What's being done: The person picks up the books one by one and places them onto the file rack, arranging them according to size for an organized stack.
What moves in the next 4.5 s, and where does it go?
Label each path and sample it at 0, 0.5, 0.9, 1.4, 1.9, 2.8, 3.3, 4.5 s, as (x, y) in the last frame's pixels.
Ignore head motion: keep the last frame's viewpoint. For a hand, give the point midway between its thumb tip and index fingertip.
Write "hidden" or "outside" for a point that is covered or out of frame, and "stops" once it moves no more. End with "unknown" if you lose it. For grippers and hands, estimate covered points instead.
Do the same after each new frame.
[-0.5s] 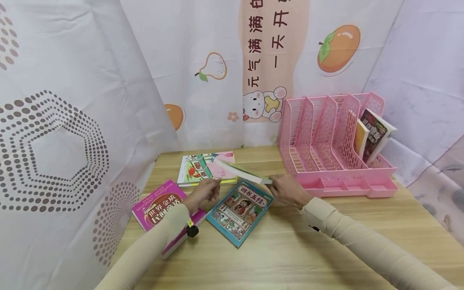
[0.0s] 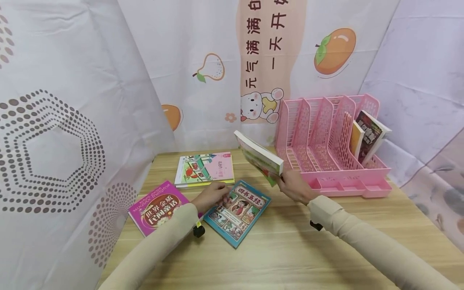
green paperback book: (260, 159) (272, 153) (284, 148) (293, 142) (306, 138) (326, 140) (330, 136) (369, 120)
left hand: (234, 194) (248, 192) (259, 191) (269, 189) (282, 190) (300, 181) stops
right hand: (275, 171) (285, 164) (293, 160) (303, 156) (316, 153) (335, 156) (337, 153) (369, 144)

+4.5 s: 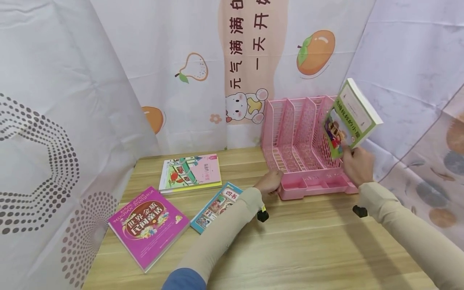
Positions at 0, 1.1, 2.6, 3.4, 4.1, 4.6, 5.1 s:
green paperback book: (350, 120) (335, 131) (327, 132) stops
left hand: (288, 178) (289, 178) (285, 177) (265, 174) (252, 180) (249, 189) (242, 194)
right hand: (350, 143) (340, 153) (331, 152) (303, 142) (283, 153) (273, 158) (266, 164)

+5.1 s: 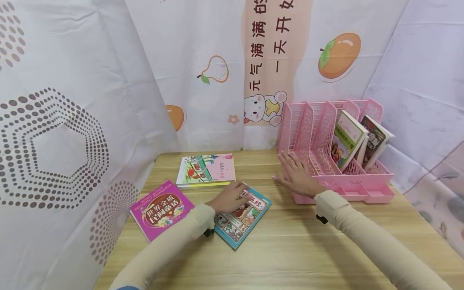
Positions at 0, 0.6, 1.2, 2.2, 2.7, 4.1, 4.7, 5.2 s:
teal illustrated book: (242, 217) (242, 217) (242, 217) (239, 198) (240, 200) (260, 169) (278, 159) (292, 151)
left hand: (255, 194) (248, 196) (239, 202) (228, 201) (228, 200) (235, 200) (245, 200) (255, 201)
right hand: (281, 166) (270, 174) (262, 200) (268, 198) (271, 198) (278, 186) (289, 172) (300, 161)

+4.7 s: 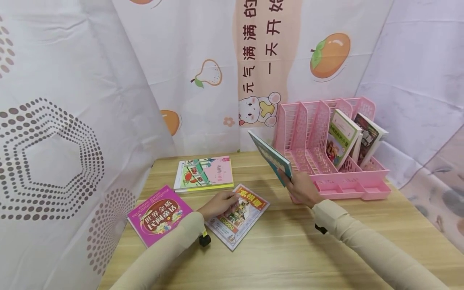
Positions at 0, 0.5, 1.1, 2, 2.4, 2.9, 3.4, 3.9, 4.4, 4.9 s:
teal illustrated book: (273, 160) (286, 151) (304, 144) (321, 144) (324, 145) (324, 147) (321, 150) (331, 141) (353, 129) (360, 126)
left hand: (243, 202) (253, 203) (268, 200) (290, 187) (299, 186) (300, 183) (298, 184) (300, 183) stops
right hand: (285, 172) (295, 161) (310, 156) (327, 157) (331, 156) (335, 163) (335, 159) (341, 148) (352, 146) (356, 152)

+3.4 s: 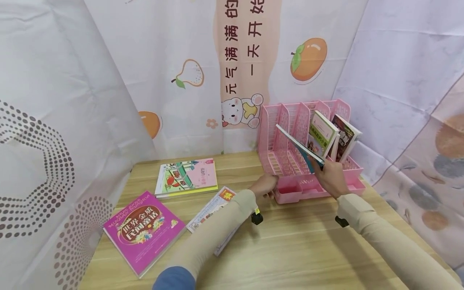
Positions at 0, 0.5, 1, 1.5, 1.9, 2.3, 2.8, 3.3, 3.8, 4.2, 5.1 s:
teal illustrated book: (303, 151) (312, 141) (331, 129) (338, 127) (331, 131) (319, 137) (318, 137) (318, 137) (319, 135) (319, 135) (320, 139)
left hand: (282, 185) (284, 183) (283, 181) (283, 181) (283, 180) (283, 181) (282, 176) (283, 179) (282, 178) (281, 182) (257, 178)
right hand: (317, 158) (322, 148) (332, 146) (335, 151) (334, 153) (323, 154) (330, 148) (326, 148) (325, 150) (316, 151) (289, 150)

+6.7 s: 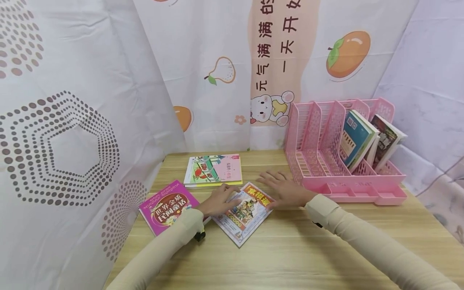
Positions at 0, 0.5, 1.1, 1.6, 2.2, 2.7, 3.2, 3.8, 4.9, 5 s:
pale grey book with red and yellow title: (244, 213) (244, 213) (244, 213) (252, 204) (257, 185) (276, 158) (300, 148) (312, 144) (337, 136) (340, 135)
left hand: (245, 197) (237, 201) (235, 201) (248, 194) (246, 192) (262, 196) (281, 192) (305, 186) (310, 183) (310, 183)
right hand: (265, 195) (262, 210) (264, 211) (271, 205) (277, 193) (283, 169) (299, 162) (311, 161) (332, 159) (335, 158)

